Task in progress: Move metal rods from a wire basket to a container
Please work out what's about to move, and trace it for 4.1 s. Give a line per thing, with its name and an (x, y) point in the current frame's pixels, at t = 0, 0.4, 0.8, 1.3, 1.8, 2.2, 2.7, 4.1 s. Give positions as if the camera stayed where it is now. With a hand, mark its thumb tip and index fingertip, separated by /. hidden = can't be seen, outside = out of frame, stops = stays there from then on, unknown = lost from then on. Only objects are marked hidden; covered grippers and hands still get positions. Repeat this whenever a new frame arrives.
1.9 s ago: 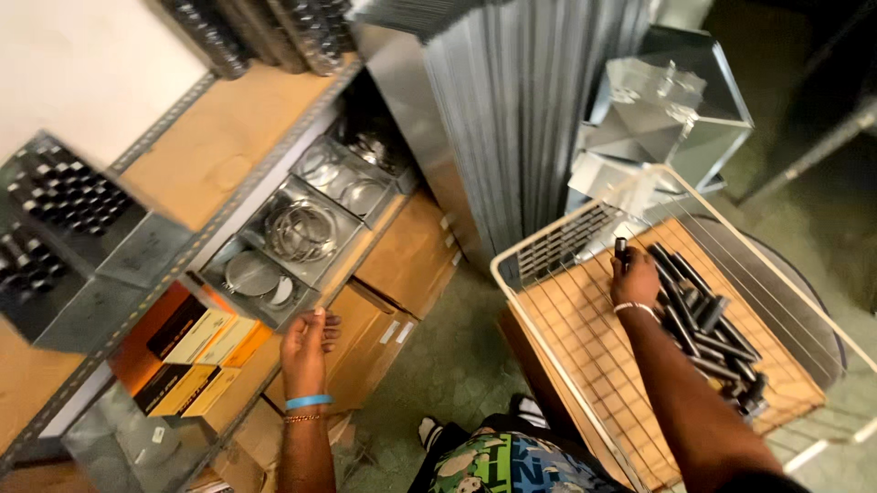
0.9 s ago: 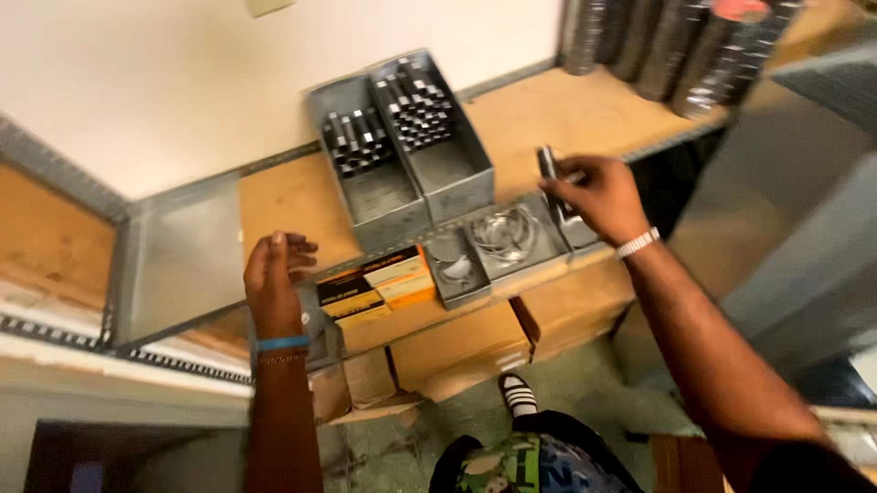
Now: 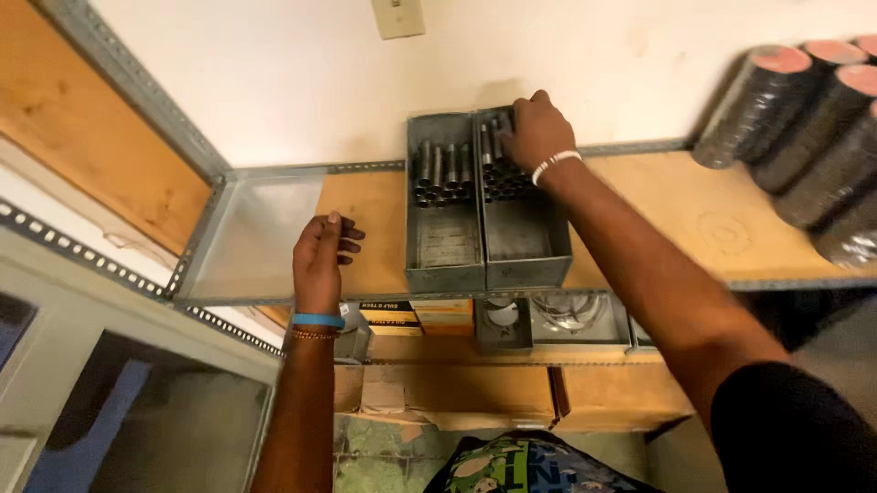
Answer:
short black metal rod: hidden hidden hidden outside outside outside (714, 428) hidden
left hand: (329, 212)/(352, 225) (430, 272)/(446, 288) (614, 412)/(618, 434) outside outside (545, 435)/(551, 452) (396, 350)/(412, 371) (383, 303)/(397, 324)
right hand: (505, 136)/(518, 118) (661, 284)/(678, 272) outside outside outside outside (710, 431)/(721, 420) (558, 195)/(565, 188)

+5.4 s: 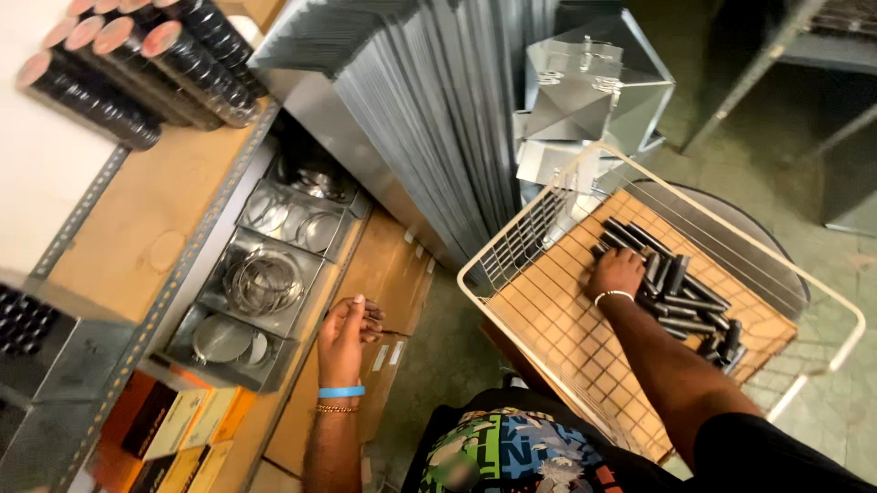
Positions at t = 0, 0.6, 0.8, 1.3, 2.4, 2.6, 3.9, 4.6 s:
short black metal rod: (604, 255) (549, 231) (472, 228) (141, 316) outside hidden hidden hidden
short black metal rod: hidden hidden hidden hidden hidden hidden (604, 293) (492, 248)
left hand: (358, 295)/(375, 307) (280, 357)/(302, 361) (220, 403)/(245, 408) outside outside outside (389, 306)/(402, 317) (251, 364)/(273, 367)
right hand: (587, 274)/(612, 253) (539, 240)/(555, 224) (465, 228)/(468, 229) (124, 320)/(132, 295) outside (57, 299)/(32, 289) (605, 306)/(620, 285) (488, 246)/(496, 233)

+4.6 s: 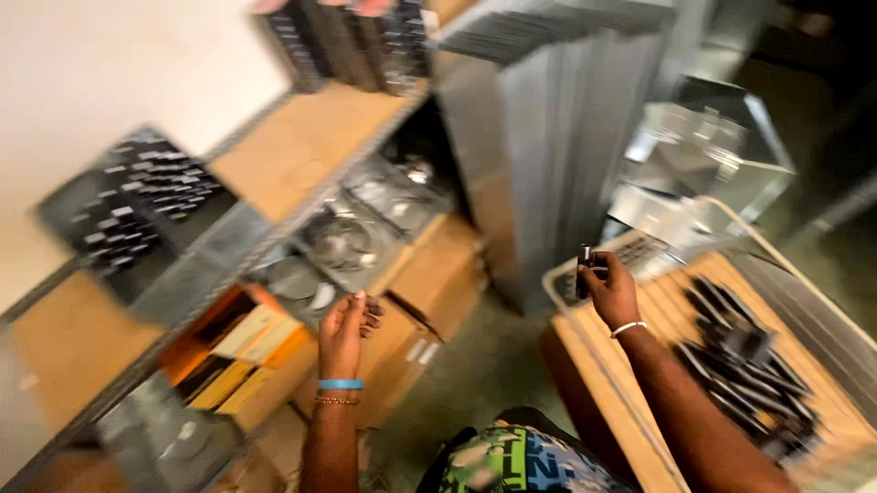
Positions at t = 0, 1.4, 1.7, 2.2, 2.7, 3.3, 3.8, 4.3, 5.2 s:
short black metal rod: (584, 270) (182, 151) hidden hidden hidden hidden hidden hidden hidden
short black metal rod: hidden hidden hidden hidden (675, 344) (654, 349) (596, 262) (387, 240) (94, 233)
left hand: (360, 293)/(373, 304) (112, 384)/(145, 383) (130, 377)/(160, 374) (289, 324)/(304, 335) (414, 312)/(419, 328) (439, 347)/(446, 361) (379, 344)/(389, 354) (235, 378)/(254, 380) (93, 451)/(123, 447)
right hand: (581, 267)/(590, 258) (174, 142)/(182, 135) (205, 133)/(209, 123) (479, 244)/(480, 230) (666, 340)/(673, 336) (668, 354)/(670, 347) (586, 262)/(597, 250) (379, 240)/(384, 229) (87, 232)/(95, 214)

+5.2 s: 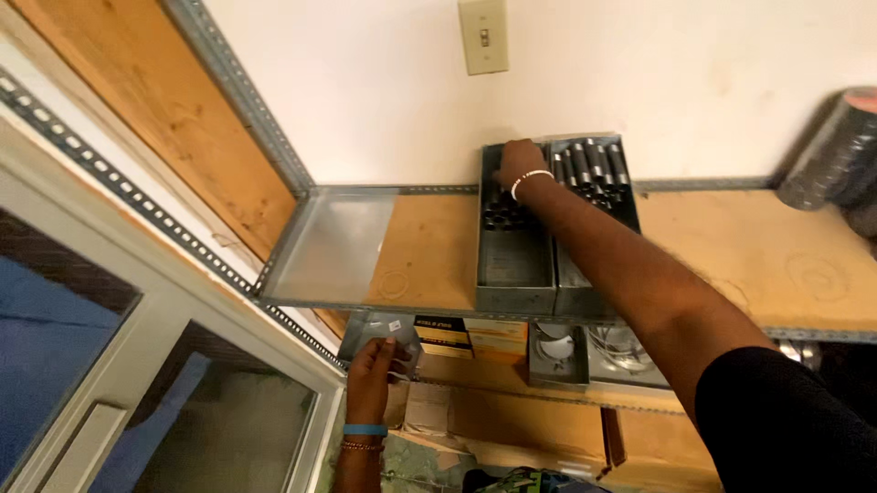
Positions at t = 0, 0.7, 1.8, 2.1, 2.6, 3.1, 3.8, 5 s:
short black metal rod: hidden hidden outside outside outside (778, 357) (558, 235) hidden
left hand: (389, 341)/(401, 355) (466, 363)/(475, 375) outside outside outside (505, 397)/(508, 413) (463, 349)/(469, 367) outside
right hand: (497, 175)/(512, 166) (683, 290)/(686, 273) outside outside outside (765, 357)/(791, 347) (560, 221)/(565, 224) outside

